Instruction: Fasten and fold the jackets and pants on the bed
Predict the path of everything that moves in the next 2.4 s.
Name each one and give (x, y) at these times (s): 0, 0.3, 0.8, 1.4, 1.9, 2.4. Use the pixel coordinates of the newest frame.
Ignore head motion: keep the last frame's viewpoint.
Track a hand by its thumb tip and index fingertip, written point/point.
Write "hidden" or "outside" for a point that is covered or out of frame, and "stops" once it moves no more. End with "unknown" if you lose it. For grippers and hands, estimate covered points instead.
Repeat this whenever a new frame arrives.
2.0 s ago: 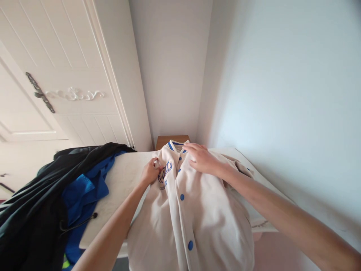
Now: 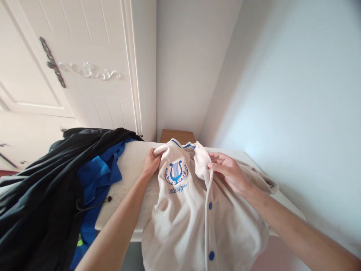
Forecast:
cream varsity jacket with blue buttons: (205, 211) (206, 215) (207, 215) (211, 236) (213, 185) (196, 198)
left hand: (164, 153)/(160, 154) (163, 151)/(159, 153) (164, 148)/(163, 159) (163, 173)/(158, 162) (131, 90)/(112, 76) (132, 154)/(127, 148)
right hand: (208, 164)/(206, 156) (209, 171)/(203, 157) (267, 195)/(248, 178) (282, 156)/(276, 158) (344, 62)/(342, 74) (222, 167)/(218, 156)

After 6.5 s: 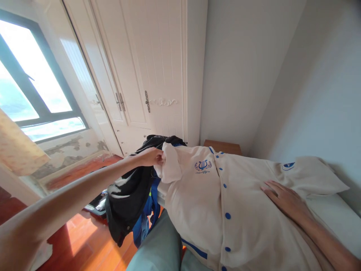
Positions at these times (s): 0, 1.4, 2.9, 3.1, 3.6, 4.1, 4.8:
cream varsity jacket with blue buttons: (226, 206) (227, 200) (218, 200) (218, 201) (217, 197) stops
left hand: (163, 157)/(161, 158) (162, 142)/(161, 144) (209, 167)/(209, 160) (208, 166)/(209, 160) (206, 165)/(209, 164) (203, 168)/(207, 170) (202, 166)/(208, 167)
right hand: (263, 188)/(263, 184) (303, 174)/(292, 160) (337, 168)/(340, 168) (360, 161)/outside (259, 167)/(247, 163) unknown

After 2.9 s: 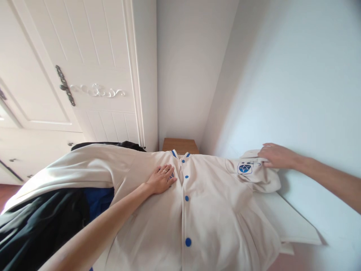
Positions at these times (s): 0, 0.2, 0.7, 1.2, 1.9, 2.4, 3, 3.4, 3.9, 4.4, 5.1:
left hand: (176, 178)/(174, 169) (176, 178)/(174, 168) (173, 177)/(176, 174) (170, 182)/(174, 182) (169, 180)/(174, 179) (176, 190)/(183, 179) (176, 190)/(183, 181) (175, 182)/(181, 180) (177, 173)/(179, 167) (176, 171)/(176, 168) (183, 178)/(180, 167)
right hand: (265, 159)/(266, 159) (276, 153)/(280, 152) (221, 168)/(211, 165) unknown

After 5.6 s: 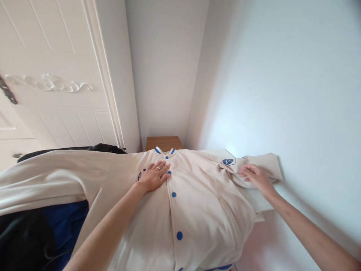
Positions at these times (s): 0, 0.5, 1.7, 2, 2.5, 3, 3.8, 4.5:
left hand: (170, 174)/(169, 165) (168, 174)/(168, 165) (169, 174)/(169, 165) (169, 174)/(169, 165) (170, 174)/(169, 165) (170, 174)/(168, 165) (169, 171)/(169, 163) (145, 196)/(145, 184)
right hand: (238, 169)/(239, 169) (256, 164)/(256, 167) (236, 144)/(234, 144) (234, 168)/(219, 155) (230, 134)/(226, 131) (216, 148)/(212, 145) (185, 169)/(182, 161) (189, 195)/(182, 182)

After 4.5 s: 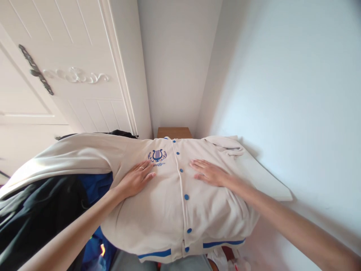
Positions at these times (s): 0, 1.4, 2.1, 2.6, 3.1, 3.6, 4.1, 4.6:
left hand: (154, 175)/(154, 166) (162, 149)/(162, 150) (150, 148)/(147, 143) (175, 149)/(173, 143) (190, 164)/(188, 156) (179, 158)/(181, 159) (175, 196)/(175, 179) (176, 194)/(176, 179)
right hand: (193, 179)/(188, 167) (159, 146)/(160, 144) (154, 148)/(155, 143) (191, 143)/(192, 137) (205, 146)/(206, 141) (187, 179)/(183, 168) (198, 194)/(192, 178) (242, 189)/(235, 178)

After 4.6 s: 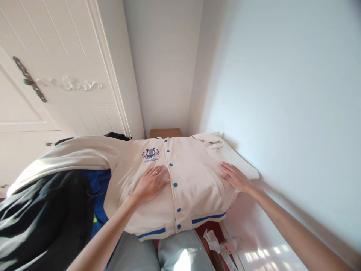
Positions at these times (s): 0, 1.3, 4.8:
left hand: (168, 180)/(168, 170) (141, 232)/(137, 224) (195, 199)/(202, 196)
right hand: (222, 173)/(217, 165) (233, 221)/(229, 213) (223, 172)/(221, 160)

